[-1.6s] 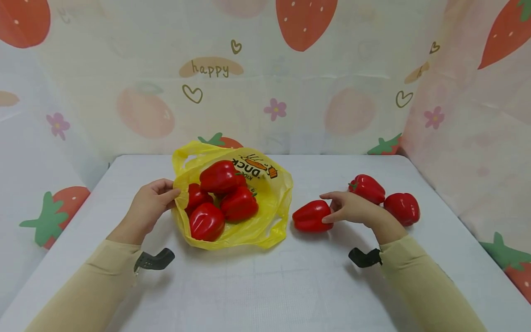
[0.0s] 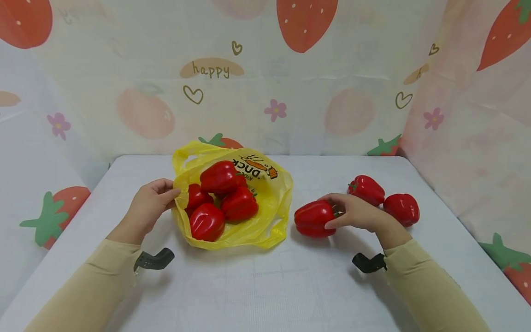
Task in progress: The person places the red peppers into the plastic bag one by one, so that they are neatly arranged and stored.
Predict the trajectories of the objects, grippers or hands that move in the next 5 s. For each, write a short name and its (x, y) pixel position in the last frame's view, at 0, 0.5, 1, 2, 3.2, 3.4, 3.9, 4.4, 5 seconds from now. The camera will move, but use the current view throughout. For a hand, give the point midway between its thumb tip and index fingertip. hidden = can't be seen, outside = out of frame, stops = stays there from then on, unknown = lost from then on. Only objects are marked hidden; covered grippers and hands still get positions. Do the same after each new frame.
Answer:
red bell pepper: (315, 219) (304, 199) (282, 187) (267, 188) stops
right hand: (314, 210) (305, 194) (284, 184) (268, 186) (269, 197) (269, 196) (276, 188) (302, 180) (355, 177)

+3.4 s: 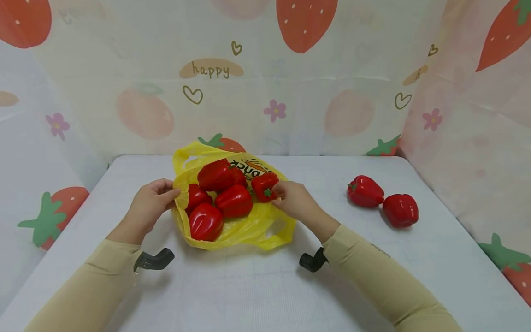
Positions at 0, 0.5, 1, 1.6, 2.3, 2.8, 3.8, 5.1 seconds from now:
red bell pepper: (401, 210) (401, 210) (401, 210) (401, 210) (401, 210) (400, 209) (398, 218) (384, 206)
right hand: (268, 196) (276, 189) (301, 181) (355, 177) (383, 189) (384, 195) (390, 211) (375, 201)

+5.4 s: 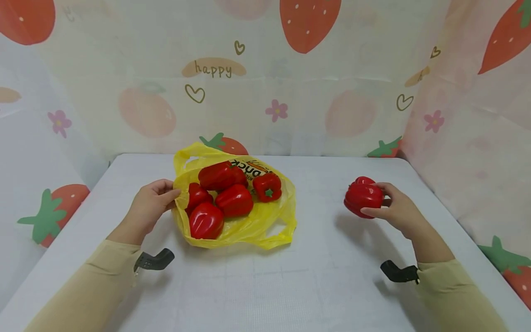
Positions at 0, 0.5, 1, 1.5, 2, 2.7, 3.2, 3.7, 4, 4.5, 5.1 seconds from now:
red bell pepper: (364, 200) (320, 193) (283, 194) (271, 200) (267, 197) (267, 201) (268, 201) stops
right hand: (356, 195) (314, 190) (280, 193) (267, 197) (266, 195) (269, 196) (273, 194) (285, 187) (303, 181) (339, 176) (365, 181)

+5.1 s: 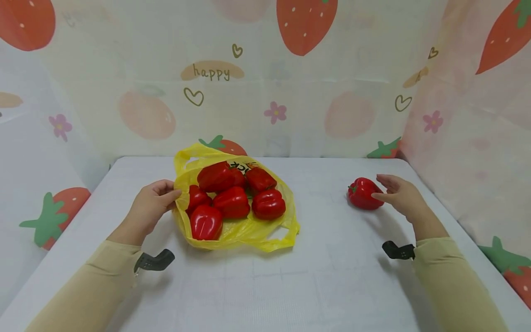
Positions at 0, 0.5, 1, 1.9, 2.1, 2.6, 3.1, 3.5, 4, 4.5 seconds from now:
red bell pepper: (365, 194) (364, 193) (363, 194) (351, 187) (343, 183) (310, 183) (277, 189) (259, 186) (255, 180) hidden
right hand: (364, 182) (360, 188) (358, 191) (348, 184) (341, 181) (310, 181) (276, 187) (261, 184) (262, 178) unknown

